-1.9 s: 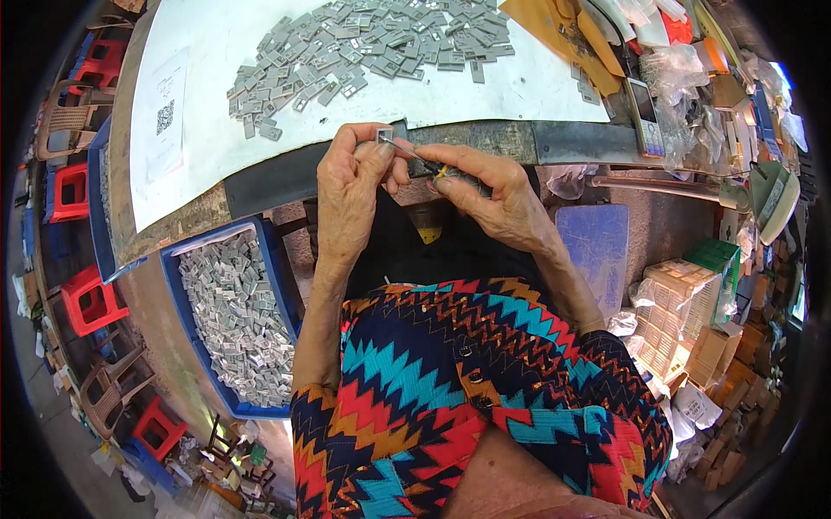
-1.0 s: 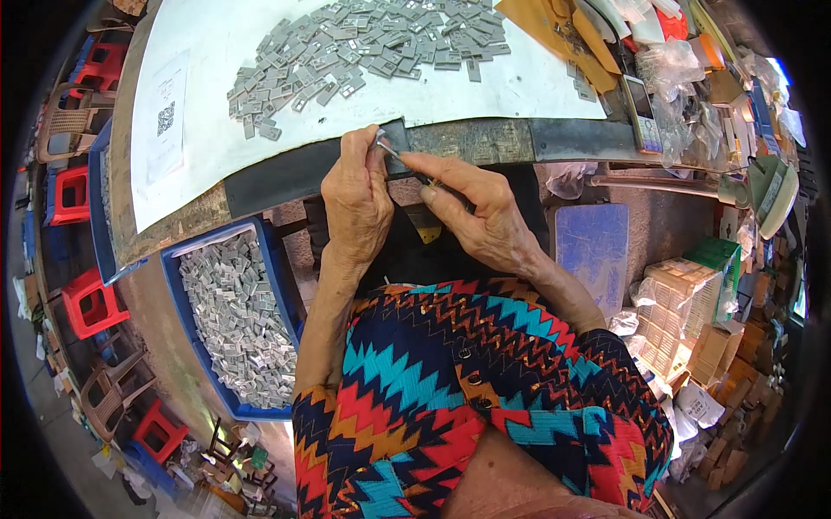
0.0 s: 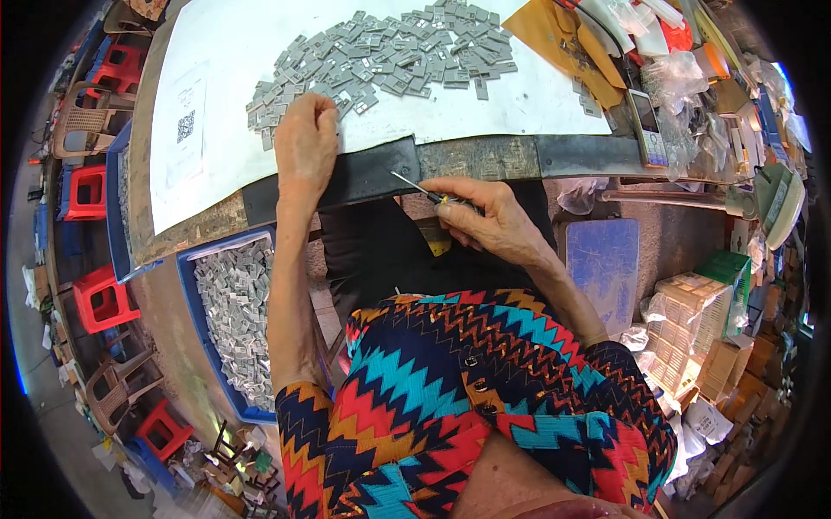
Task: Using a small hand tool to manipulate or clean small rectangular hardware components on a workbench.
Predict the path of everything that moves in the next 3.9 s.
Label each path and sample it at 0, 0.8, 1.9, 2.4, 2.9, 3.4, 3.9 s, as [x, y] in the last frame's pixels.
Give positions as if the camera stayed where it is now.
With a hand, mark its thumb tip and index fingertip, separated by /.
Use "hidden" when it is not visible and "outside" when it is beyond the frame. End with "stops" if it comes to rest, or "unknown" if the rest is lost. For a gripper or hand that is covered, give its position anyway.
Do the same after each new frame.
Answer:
small scraping tool with black and yellow handle: [441, 200] [444, 194] [442, 181] [438, 185] [427, 183] [432, 186] [448, 184]
small gray rectangular metal plate: hidden hidden [386, 147] [386, 150] [386, 153] [388, 149] [332, 144]
left hand: [329, 108]/[328, 113] [341, 117]/[335, 111] [388, 150]/[392, 145] [388, 156]/[390, 152] [386, 163]/[384, 156] [389, 162]/[384, 150] [339, 121]/[350, 121]
right hand: [442, 211]/[424, 199] [443, 205]/[425, 184] [442, 198]/[426, 168] [442, 198]/[424, 166] [440, 207]/[422, 171] [433, 202]/[422, 175] [451, 202]/[433, 171]

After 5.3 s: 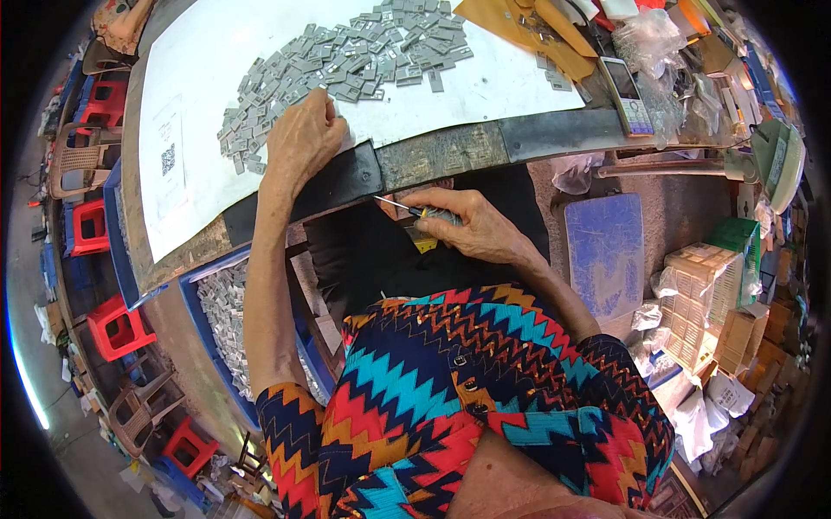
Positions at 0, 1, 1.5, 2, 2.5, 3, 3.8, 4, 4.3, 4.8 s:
small scraping tool with black and yellow handle: [422, 213] [396, 131] [376, 144] [395, 183] [396, 196] [396, 200] [396, 202] [395, 203] [381, 201] [385, 209]
small gray rectangular metal plate: hidden [359, 147] [376, 168] [341, 171] [340, 174] [339, 175] [340, 178] [341, 178] [341, 180] [336, 187]
left hand: [332, 119]/[325, 119] [348, 152]/[339, 152] [377, 170]/[376, 167] [338, 176]/[355, 160] [342, 177]/[352, 162] [340, 181]/[339, 168] [341, 184]/[340, 170] [344, 185]/[340, 169] [345, 188]/[339, 172] [340, 197]/[334, 181]
right hand: [422, 225]/[405, 201] [388, 148]/[383, 113] [383, 164]/[366, 129] [403, 192]/[380, 167] [403, 208]/[381, 181] [403, 212]/[384, 186] [402, 215]/[383, 187] [407, 217]/[383, 188] [402, 219]/[378, 194] [393, 229]/[375, 202]

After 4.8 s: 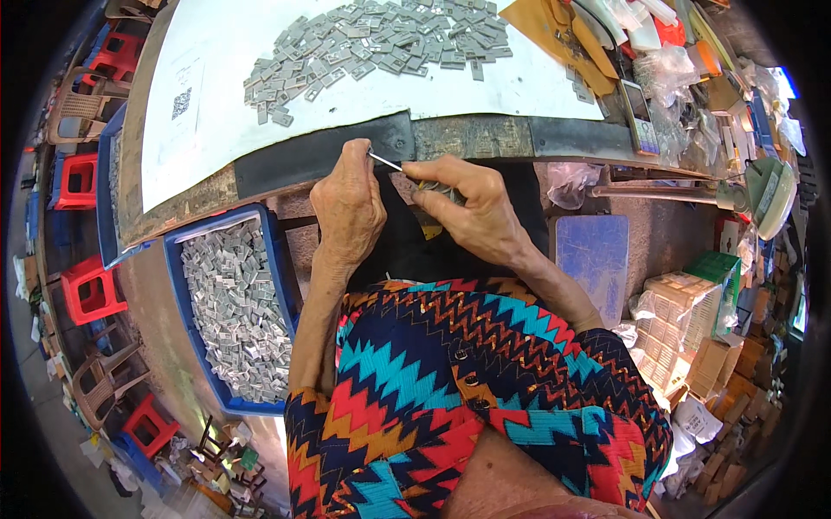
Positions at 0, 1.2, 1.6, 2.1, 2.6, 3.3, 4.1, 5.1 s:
small scraping tool with black and yellow handle: [418, 179] [424, 209] [425, 201] [434, 130] [441, 119] [444, 123] [439, 131] [431, 134]
small gray rectangular metal plate: hidden hidden hidden [367, 93] [392, 84] [394, 93] [388, 101] [380, 103]
left hand: [371, 161]/[368, 144] [277, 123]/[286, 109] [285, 123]/[289, 110] [355, 82]/[374, 73] [389, 81]/[410, 82] [399, 95]/[403, 90] [392, 105]/[398, 97] [383, 112]/[383, 99]
right hand: [422, 201]/[410, 170] [430, 226]/[416, 197] [429, 216]/[412, 189] [438, 147]/[421, 119] [442, 134]/[429, 106] [445, 139]/[432, 108] [445, 147]/[429, 115] [436, 148]/[420, 118]

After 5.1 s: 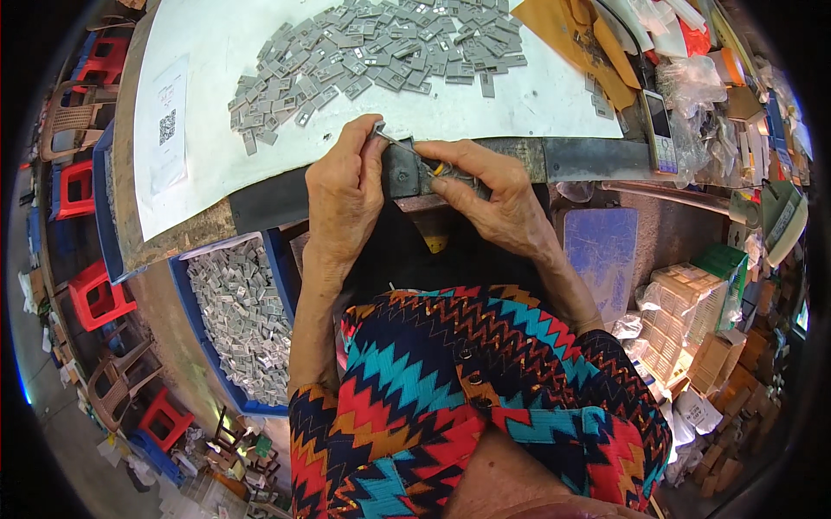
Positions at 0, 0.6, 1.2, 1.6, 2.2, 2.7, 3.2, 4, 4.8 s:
small scraping tool with black and yellow handle: [436, 169] [417, 180] [415, 186] [419, 213] [423, 208] [425, 205] [429, 206] [435, 180] [442, 184]
small gray rectangular metal plate: [378, 128] [372, 131] [328, 112] hidden hidden hidden hidden hidden hidden
small gray rectangular metal plate: hidden hidden hidden hidden hidden hidden hidden [338, 108] [369, 153]
left hand: [381, 140]/[381, 123] [366, 149]/[365, 121] [334, 122]/[333, 103] [312, 55]/[318, 58] [327, 84]/[327, 80] [342, 95]/[335, 85] [342, 100]/[337, 89] [323, 108]/[333, 93] [371, 155]/[386, 143]
right hand: [441, 185]/[423, 151] [427, 194]/[401, 160] [424, 181]/[392, 168] [423, 216]/[399, 203] [427, 215]/[403, 200] [429, 213]/[404, 198] [434, 212]/[409, 198] [441, 189]/[415, 165] [443, 204]/[422, 171]

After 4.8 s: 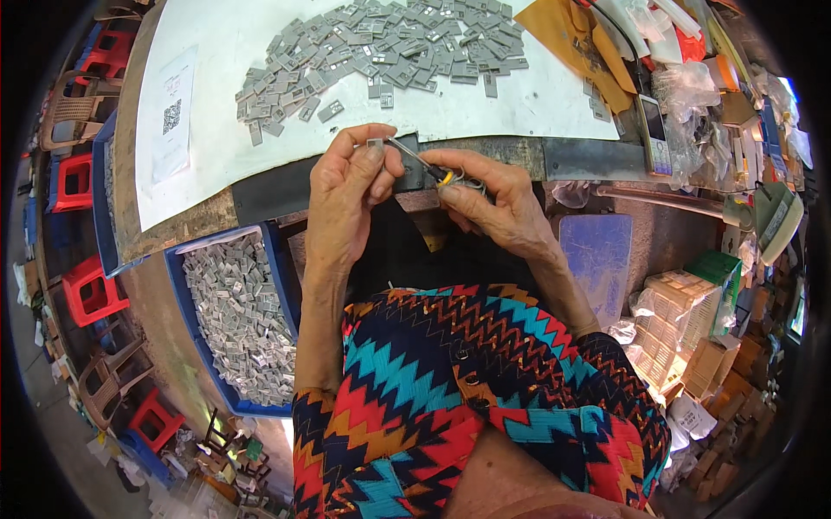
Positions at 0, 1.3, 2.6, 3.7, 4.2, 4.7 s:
small scraping tool with black and yellow handle: [445, 178] [440, 189] [430, 199] [423, 232] [425, 228] [444, 174]
small gray rectangular metal plate: [331, 112] [331, 112] [331, 112] [329, 111] [347, 123] [367, 138]
left hand: [378, 146]/[392, 136] [385, 163]/[388, 150] [377, 161]/[377, 142] [323, 118]/[321, 105] [329, 113]/[327, 102] [352, 137]/[372, 122]
right hand: [446, 196]/[426, 165] [438, 208]/[424, 169] [423, 214]/[412, 176] [424, 246]/[407, 214] [427, 245]/[411, 215] [442, 195]/[426, 154]

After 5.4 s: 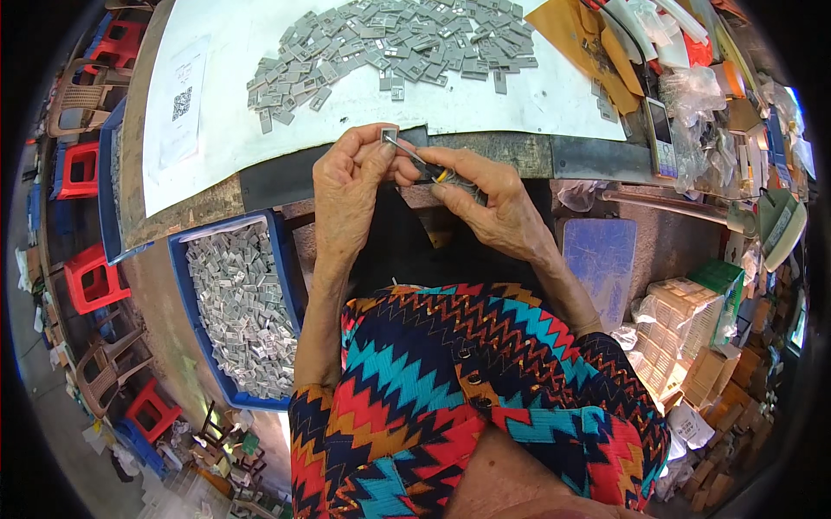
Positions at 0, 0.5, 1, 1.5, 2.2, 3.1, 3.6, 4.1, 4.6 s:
small scraping tool with black and yellow handle: [440, 175] [426, 177] [435, 180] [435, 188] [424, 205] [448, 166] [432, 171] [432, 175] [417, 175]
small gray rectangular metal plate: [388, 138] [381, 136] [388, 136] [300, 132] hidden hidden hidden hidden hidden
small gray rectangular metal plate: hidden hidden hidden hidden [300, 89] [362, 127] [374, 135] stops
left hand: [392, 145]/[399, 130] [378, 152]/[380, 132] [383, 150]/[383, 132] [295, 113]/[304, 104] [308, 93]/[306, 79] [362, 130]/[372, 115] [376, 144]/[376, 135] [376, 148]/[377, 141] [376, 152]/[372, 137]
right hand: [442, 191]/[425, 150] [437, 197]/[421, 156] [435, 194]/[416, 172] [432, 199]/[412, 176] [422, 218]/[402, 196] [446, 185]/[427, 157] [433, 188]/[415, 154] [429, 191]/[417, 157] [421, 198]/[410, 156]

